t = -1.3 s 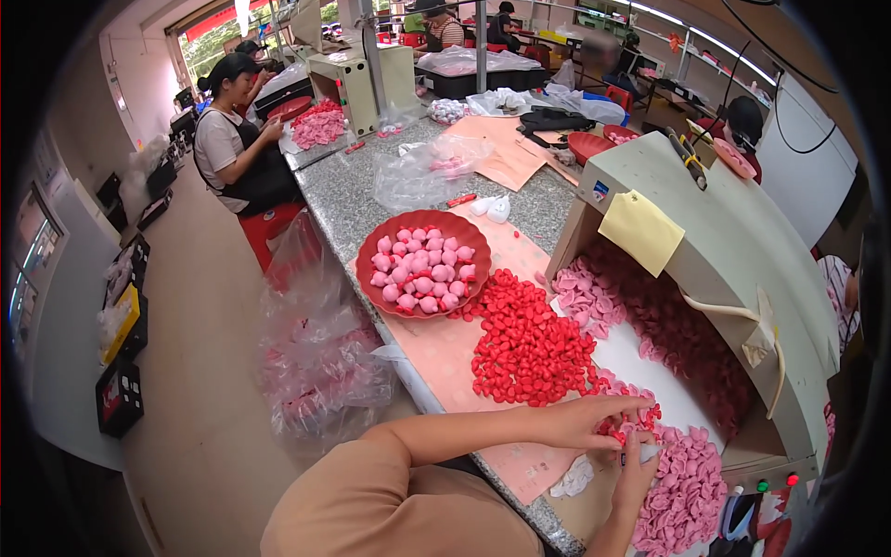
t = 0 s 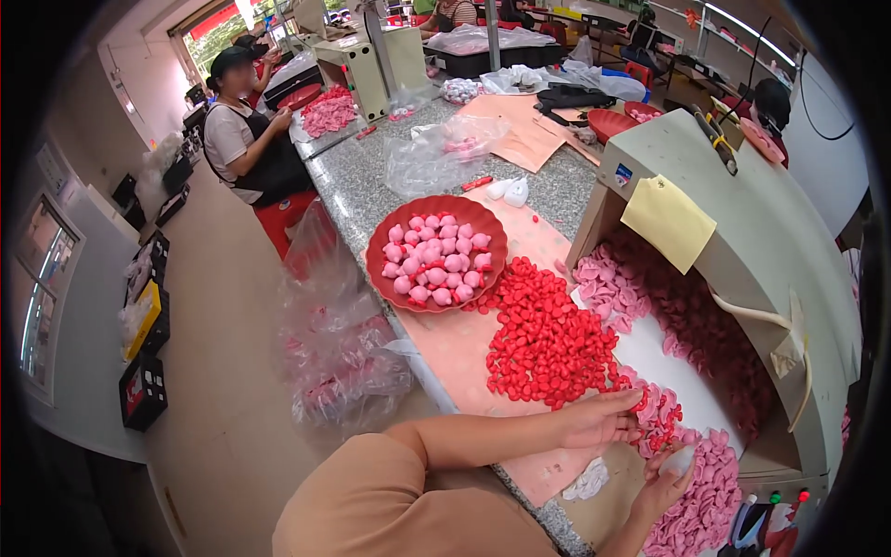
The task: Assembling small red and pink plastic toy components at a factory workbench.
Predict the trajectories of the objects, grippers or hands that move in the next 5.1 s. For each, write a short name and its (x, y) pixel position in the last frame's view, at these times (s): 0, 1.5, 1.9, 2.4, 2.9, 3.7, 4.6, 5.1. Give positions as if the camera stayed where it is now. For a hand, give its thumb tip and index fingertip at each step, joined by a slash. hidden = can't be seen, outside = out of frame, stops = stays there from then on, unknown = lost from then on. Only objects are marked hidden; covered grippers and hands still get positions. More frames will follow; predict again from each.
small translucent glue bottle: (678, 461) (690, 462) (693, 460) (694, 462) (700, 463) (704, 471) (687, 468) (666, 460)
pink toy half-shell with red feet: (642, 405) (644, 413) (645, 417) (644, 413) (649, 414) (78, 209) (632, 414) (625, 424)
left hand: (634, 393)/(645, 395) (637, 401)/(646, 409) (639, 402)/(648, 411) (639, 400)/(642, 412) (640, 401)/(648, 411) (78, 263)/(101, 164) (625, 400)/(633, 404) (620, 408)/(630, 416)
right hand: (674, 463)/(674, 442) (708, 469)/(692, 457) (713, 468)/(695, 457) (713, 470)/(692, 461) (716, 470)/(698, 458) (722, 480)/(705, 463) (700, 472)/(690, 465) (657, 458)/(671, 454)

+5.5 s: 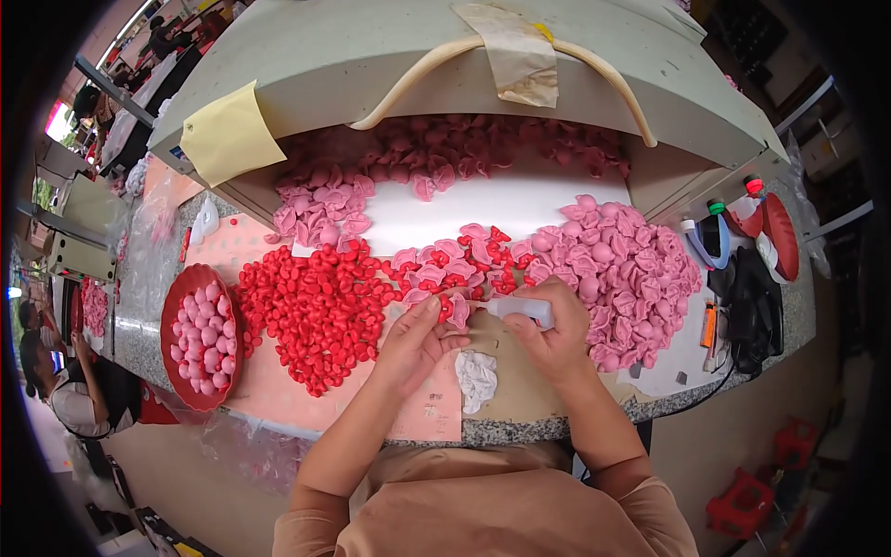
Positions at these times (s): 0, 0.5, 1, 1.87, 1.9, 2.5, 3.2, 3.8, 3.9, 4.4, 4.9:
small translucent glue bottle: (521, 311) (521, 313) (521, 312) (520, 313) (520, 314) (523, 312) (519, 314) (517, 323) stops
left hand: (432, 302)/(457, 292) (433, 303)/(458, 293) (432, 305)/(459, 294) (429, 303)/(455, 299) (429, 303)/(455, 300) (429, 301)/(456, 301) (429, 302)/(456, 297) (430, 305)/(452, 292) (429, 305)/(450, 290) (429, 307)/(442, 281) (427, 307)/(435, 277)
right hand: (501, 321)/(523, 298) (502, 321)/(521, 299) (500, 319)/(519, 299) (498, 323)/(518, 303) (498, 323)/(518, 303) (502, 318)/(520, 300) (496, 324)/(519, 300) (487, 335)/(517, 308) (486, 339)/(516, 306) stops

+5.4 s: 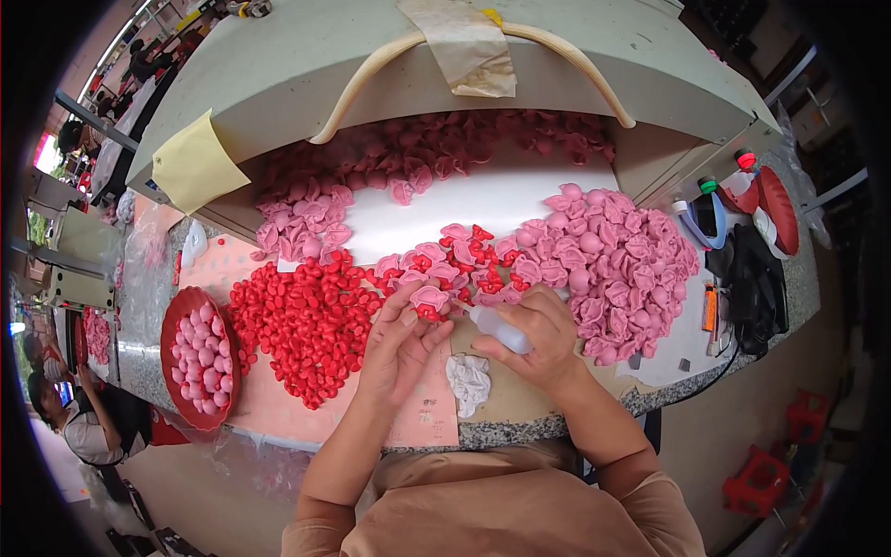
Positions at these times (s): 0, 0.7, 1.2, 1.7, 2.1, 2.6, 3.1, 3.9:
small translucent glue bottle: (500, 329) (499, 328) (501, 328) (494, 334) (498, 333) (506, 323) (502, 324) (520, 325)
pink toy half-shell with red feet: (430, 301) (429, 300) (430, 300) (430, 298) (431, 298) (441, 305) (443, 306) (379, 284)
left hand: (412, 313)/(418, 280) (414, 316)/(417, 281) (414, 316)/(418, 279) (418, 318)/(417, 279) (415, 314)/(420, 280) (417, 312)/(433, 283) (418, 311)/(435, 284) (346, 291)/(371, 277)
right hand: (472, 347)/(501, 309) (472, 347)/(500, 310) (474, 345)/(502, 308) (466, 353)/(495, 313) (472, 349)/(497, 312) (488, 333)/(505, 307) (482, 334)/(499, 309) (505, 317)/(517, 310)

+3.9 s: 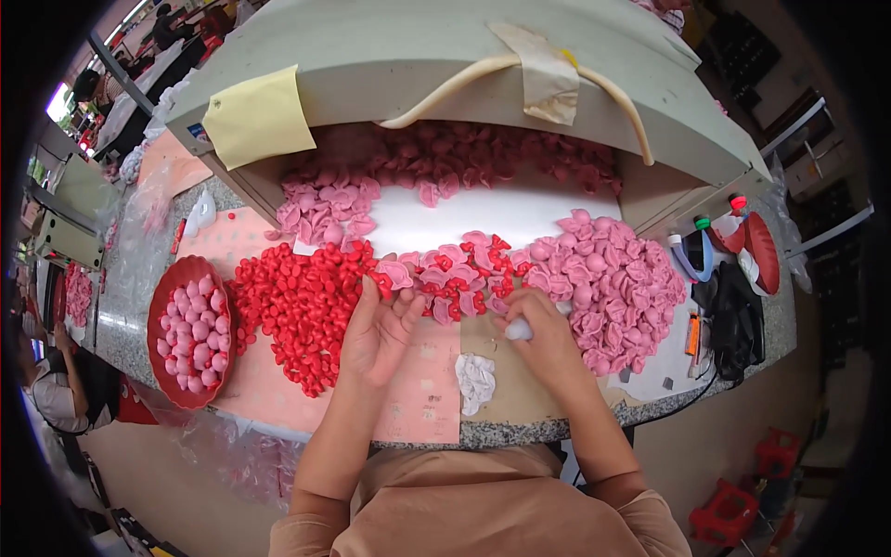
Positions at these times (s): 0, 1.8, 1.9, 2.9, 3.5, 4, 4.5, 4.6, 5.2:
small translucent glue bottle: (519, 329) (522, 360) (522, 359) (567, 283) (499, 311) (489, 315) (500, 312) (501, 313) (500, 322)
pink toy half-shell with red feet: (391, 277) (440, 304) (441, 305) (449, 287) (436, 301) (436, 305) (451, 317) (454, 317) (459, 331)
plain pink toy half-shell: hidden (501, 346) (503, 345) hidden (452, 300) (445, 304) (458, 311) (461, 312) (466, 326)
left hand: (357, 280)/(383, 269) (410, 298)/(427, 303) (412, 299)/(429, 304) (423, 288)/(437, 286) (413, 298)/(431, 285) (412, 301)/(432, 286) (435, 316)/(444, 299) (439, 320)/(444, 304) (442, 332)/(447, 318)
right hand: (505, 320)/(518, 314) (511, 362)/(506, 337) (511, 362)/(506, 336) (522, 280)/(522, 247) (462, 320)/(457, 285) (453, 325)/(446, 290) (467, 329)/(459, 293) (467, 331)/(459, 297) (468, 344)/(458, 315)

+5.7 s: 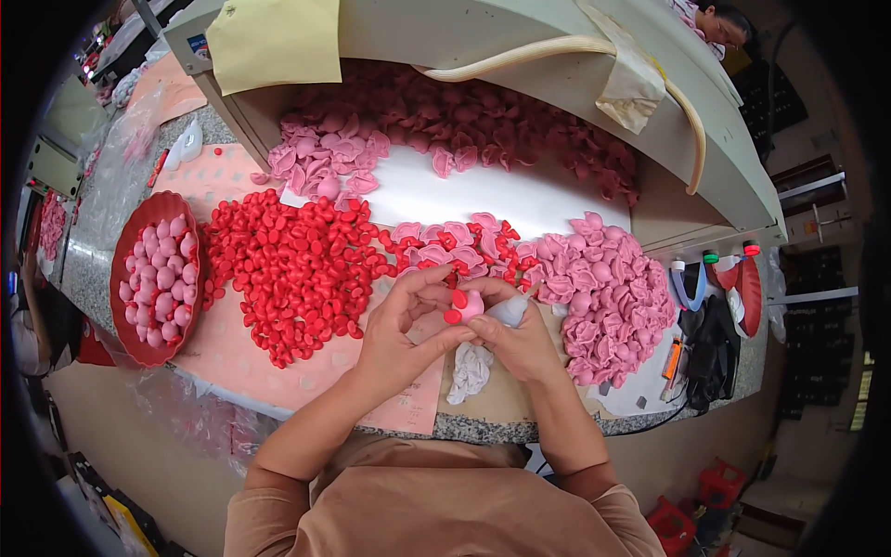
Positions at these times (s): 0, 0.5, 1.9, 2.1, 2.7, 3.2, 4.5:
small translucent glue bottle: (508, 312) (498, 329) (501, 325) (485, 334) (511, 316) (515, 320) (518, 321)
pink toy half-shell with red feet: (462, 305) (456, 313) (441, 309) (427, 320) (465, 298) (466, 307) (470, 307)
plain pink toy half-shell: (472, 302) (465, 315) (448, 306) (433, 318) (468, 292) (469, 301) (473, 301)
left hand: (464, 336)/(444, 269) (460, 334)/(453, 271) (415, 314)/(420, 292) (408, 323)/(413, 305) (436, 298)/(453, 286) (438, 309)/(455, 297) (442, 307)/(456, 297)
right hand: (472, 320)/(467, 286) (461, 330)/(467, 293) (452, 326)/(460, 303) (435, 334)/(439, 319) (491, 306)/(484, 278) (494, 314)/(487, 282) (499, 313)/(488, 278)

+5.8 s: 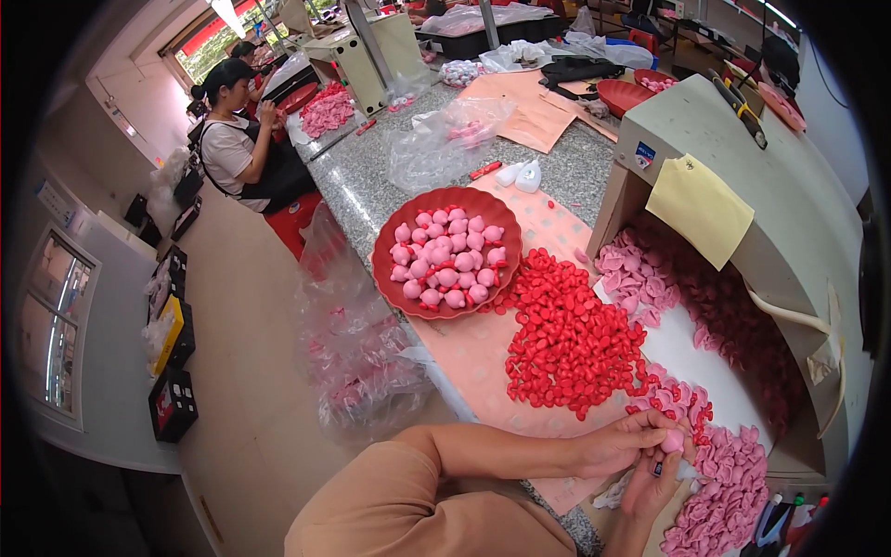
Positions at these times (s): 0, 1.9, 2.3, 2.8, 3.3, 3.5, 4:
small translucent glue bottle: (685, 469) (685, 469) (685, 471) (678, 469) (671, 468) stops
right hand: (675, 459)/(684, 438) (681, 457)/(686, 428) (680, 459)/(687, 431) (655, 456)/(676, 445) (653, 449)/(673, 429) (645, 449)/(670, 429) (643, 451)/(667, 433)

